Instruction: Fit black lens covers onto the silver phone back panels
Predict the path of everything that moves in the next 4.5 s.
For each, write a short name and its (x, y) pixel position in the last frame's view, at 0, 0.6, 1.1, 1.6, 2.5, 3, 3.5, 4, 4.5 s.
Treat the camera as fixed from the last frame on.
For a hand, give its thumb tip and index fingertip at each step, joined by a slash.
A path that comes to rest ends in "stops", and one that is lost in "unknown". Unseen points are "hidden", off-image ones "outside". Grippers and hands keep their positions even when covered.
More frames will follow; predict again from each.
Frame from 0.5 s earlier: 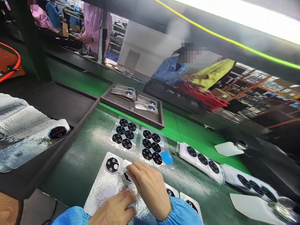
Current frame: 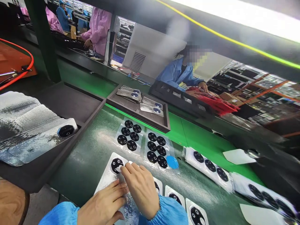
small white wiping cloth: (119, 169) (119, 169) (118, 168) (119, 169) (119, 169) (119, 168) (117, 163) stops
right hand: (126, 172)/(124, 177) (126, 173)/(122, 177) (126, 173)/(122, 177) (125, 174)/(122, 177) (124, 174)/(123, 177) (124, 172)/(124, 176) (122, 166)/(121, 171) stops

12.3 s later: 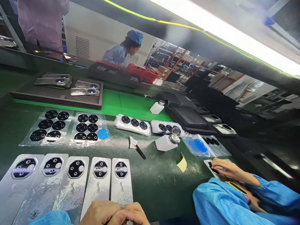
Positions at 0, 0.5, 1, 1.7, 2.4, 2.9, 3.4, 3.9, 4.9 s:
tiny black tab: hidden hidden (146, 187) (133, 170) (132, 170) (131, 171) (124, 170) stops

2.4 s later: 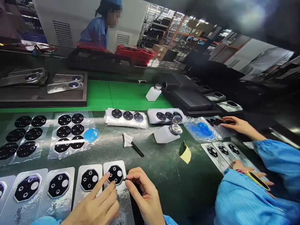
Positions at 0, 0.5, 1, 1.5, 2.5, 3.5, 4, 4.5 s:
tiny black tab: (125, 179) (124, 180) (114, 182) (116, 180) (114, 181) (113, 181) (122, 173) (124, 171)
right hand: (128, 181)/(126, 182) (127, 180)/(125, 182) (125, 182)/(115, 181) (126, 179)/(116, 180) (125, 179)/(116, 181) (122, 183)/(116, 181) (128, 170)/(123, 174) (127, 171)/(126, 177)

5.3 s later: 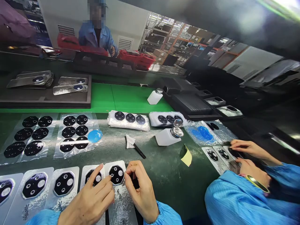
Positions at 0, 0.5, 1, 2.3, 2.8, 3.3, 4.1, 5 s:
tiny black tab: (125, 173) (115, 173) (110, 175) (111, 176) (111, 176) (111, 175) (130, 169) (117, 187)
left hand: (113, 192)/(112, 196) (111, 193)/(112, 194) (109, 194)/(112, 194) (110, 193)/(112, 193) (111, 194)/(112, 195) (110, 193)/(112, 194) (111, 215)/(112, 212) (84, 208)/(91, 209)
right hand: (129, 173)/(127, 177) (123, 172)/(117, 175) (119, 175)/(111, 176) (117, 178)/(113, 177) (118, 176)/(113, 176) (118, 175)/(113, 177) (132, 165)/(130, 174) (120, 187)/(118, 187)

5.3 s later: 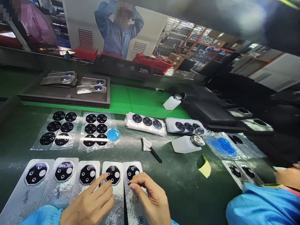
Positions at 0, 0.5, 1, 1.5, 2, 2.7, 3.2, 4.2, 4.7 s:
tiny black tab: (129, 184) (114, 179) (111, 182) (111, 181) (112, 180) (111, 179) (113, 171) (108, 174) hidden
left hand: (109, 197)/(114, 198) (109, 199)/(112, 198) (110, 197)/(111, 200) (109, 196)/(111, 200) (109, 196)/(111, 201) (109, 195)/(110, 200) (105, 193)/(108, 199) (104, 190)/(106, 193) unknown
right hand: (132, 182)/(131, 189) (123, 179)/(116, 180) (122, 180)/(113, 180) (122, 178)/(114, 181) (123, 176)/(115, 180) (122, 174)/(115, 180) (122, 169)/(116, 172) (117, 172)/(111, 176) unknown

